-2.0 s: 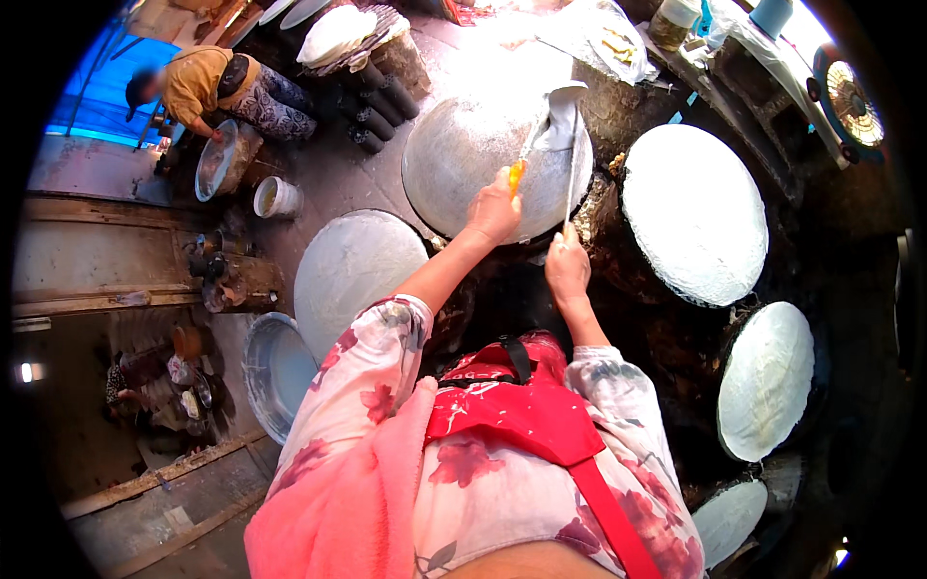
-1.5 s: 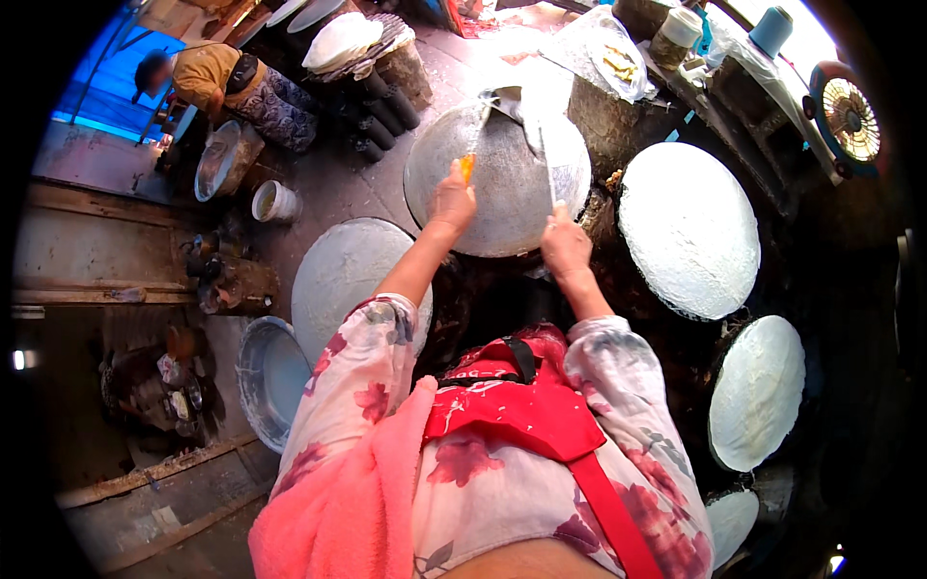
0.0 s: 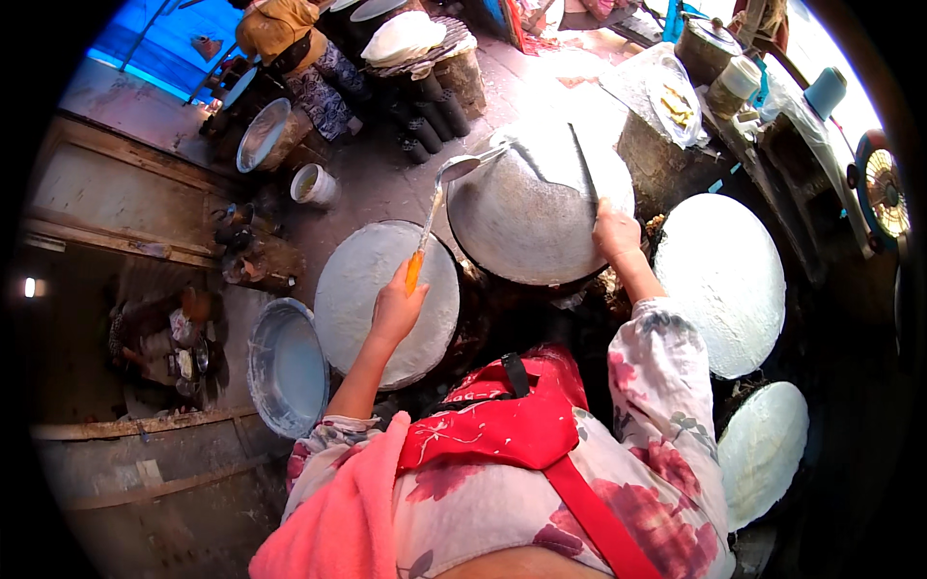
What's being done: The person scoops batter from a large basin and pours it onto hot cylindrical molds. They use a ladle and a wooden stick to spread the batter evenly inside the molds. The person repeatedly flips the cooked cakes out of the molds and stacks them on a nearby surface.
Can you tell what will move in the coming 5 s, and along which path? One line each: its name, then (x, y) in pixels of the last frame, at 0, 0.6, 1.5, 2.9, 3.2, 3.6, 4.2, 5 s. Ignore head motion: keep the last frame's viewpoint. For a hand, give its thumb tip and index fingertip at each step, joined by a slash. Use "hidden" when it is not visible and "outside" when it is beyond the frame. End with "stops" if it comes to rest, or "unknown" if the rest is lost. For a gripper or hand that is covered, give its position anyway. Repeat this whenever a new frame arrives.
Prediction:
metal ladle with orange handle: (430, 220) (411, 242) (393, 267) (416, 286) (354, 294) (348, 299) (367, 295) (435, 274)
long flat spreading stick: (588, 177) (519, 194) (527, 229) (533, 280) (521, 297) (536, 298) (561, 287) (585, 257)
left hand: (427, 286)/(412, 259) (417, 308)/(410, 290) (401, 315)/(401, 319) (401, 356)/(390, 326) (359, 360)/(364, 343) (352, 365)/(358, 346) (365, 354)/(377, 341) (416, 330)/(430, 323)
right hand: (596, 220)/(596, 205) (577, 231)/(569, 213) (608, 245)/(595, 232) (536, 334)/(532, 329) (513, 334)/(507, 330) (524, 331)/(519, 333) (561, 344)/(562, 344) (597, 318)/(600, 319)

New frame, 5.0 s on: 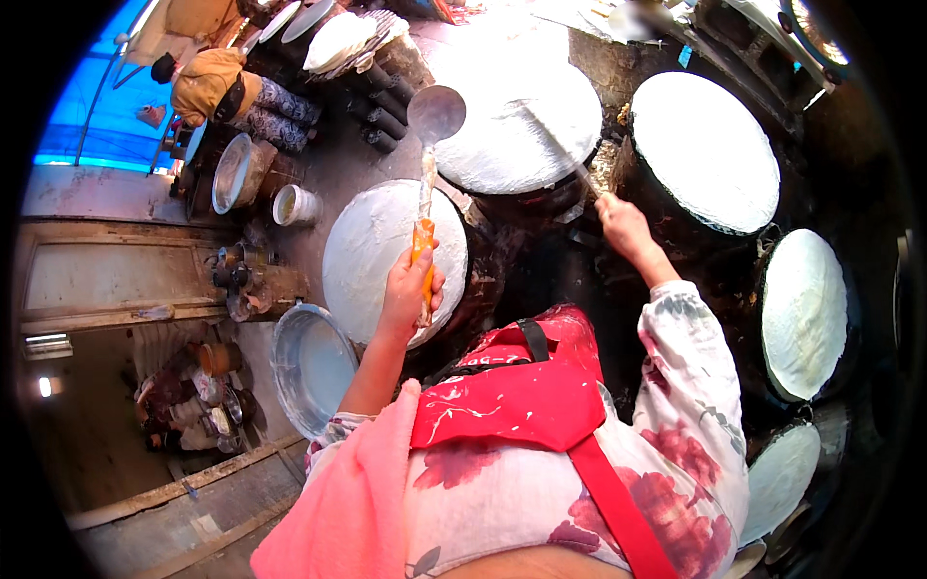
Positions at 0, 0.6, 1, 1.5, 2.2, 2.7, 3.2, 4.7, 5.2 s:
metal ladle with orange handle: (427, 195) (415, 210) (426, 205) (431, 197) (438, 172) (414, 177) (368, 192) (592, 327) (619, 343)
long flat spreading stick: (568, 156) (565, 111) (560, 139) (585, 105) (532, 146) (476, 147) (527, 142) (687, 349) (823, 385)
left hand: (423, 253)/(436, 249) (418, 265)/(432, 262) (420, 254)/(437, 252) (425, 243)/(441, 247) (446, 207)/(447, 216) (414, 215)/(433, 214) (361, 230)/(388, 219) (546, 347)/(569, 362) (585, 375)/(597, 378)
right hand: (600, 210)/(604, 212) (584, 124)/(588, 133) (592, 179)/(599, 183) (604, 148)/(604, 155) (560, 179)/(566, 186) (500, 200)/(507, 202) (564, 180)/(569, 185) (651, 407)/(652, 410) (804, 382)/(792, 390)

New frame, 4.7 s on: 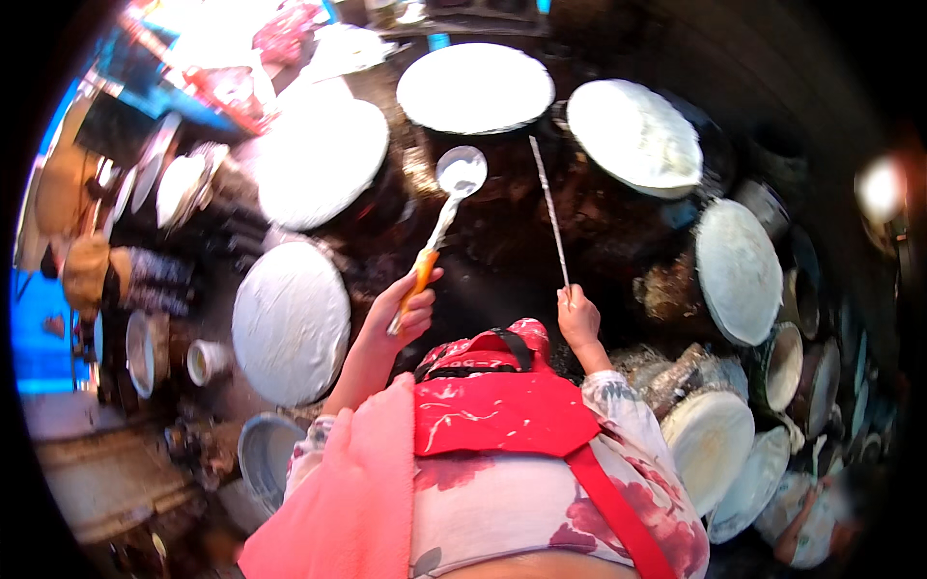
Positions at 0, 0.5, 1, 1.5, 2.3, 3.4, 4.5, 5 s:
metal ladle with orange handle: (437, 234) (479, 244) (488, 239) (477, 248) (544, 269) (540, 256) (595, 280) (600, 270)
long flat spreading stick: (553, 224) (706, 173) (717, 138) (747, 105) (728, 376) (788, 319) (693, 375) (714, 354)
thin round white cake: (634, 136) (634, 136) (644, 127) (666, 117) (718, 476) (711, 467) hidden hidden
thin round white cake with browned underside: (739, 271) (739, 271) (739, 271) (739, 271) (739, 271) (737, 274) (710, 473) (709, 466)
left hand: (414, 273)/(442, 274) (468, 282)/(483, 281) (477, 274)/(489, 275) (463, 283)/(471, 286) (513, 286)/(519, 294) (514, 285)/(529, 290) (565, 293)/(569, 303) (571, 286)/(574, 295)
right hand: (564, 289)/(569, 293) (689, 185)/(685, 200) (695, 169)/(694, 176) (727, 130)/(729, 134) (721, 459)/(723, 459) (763, 326)/(758, 331) (688, 441)/(689, 440) (692, 414)/(697, 416)

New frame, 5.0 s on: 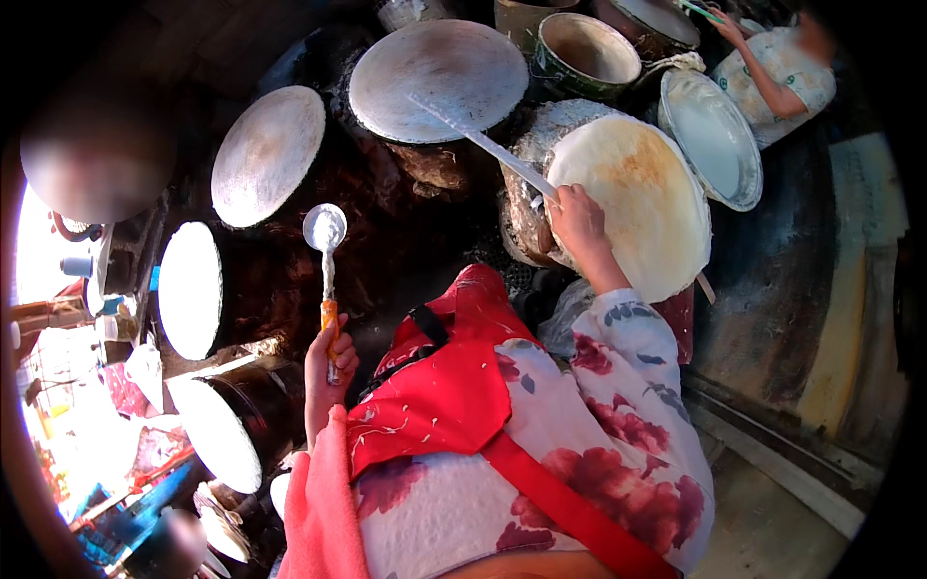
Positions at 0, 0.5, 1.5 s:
metal ladle with orange handle: (327, 285) (318, 292) (315, 510)
long flat spreading stick: (495, 151) (476, 170) (349, 334)
thin round white cake with browned underside: (630, 206) (615, 188) hidden
left hand: (330, 325)/(344, 319) (324, 332)/(339, 323) (361, 518)/(355, 505)
right hand: (555, 202)/(562, 195) (548, 177)/(549, 171) (404, 312)/(415, 301)

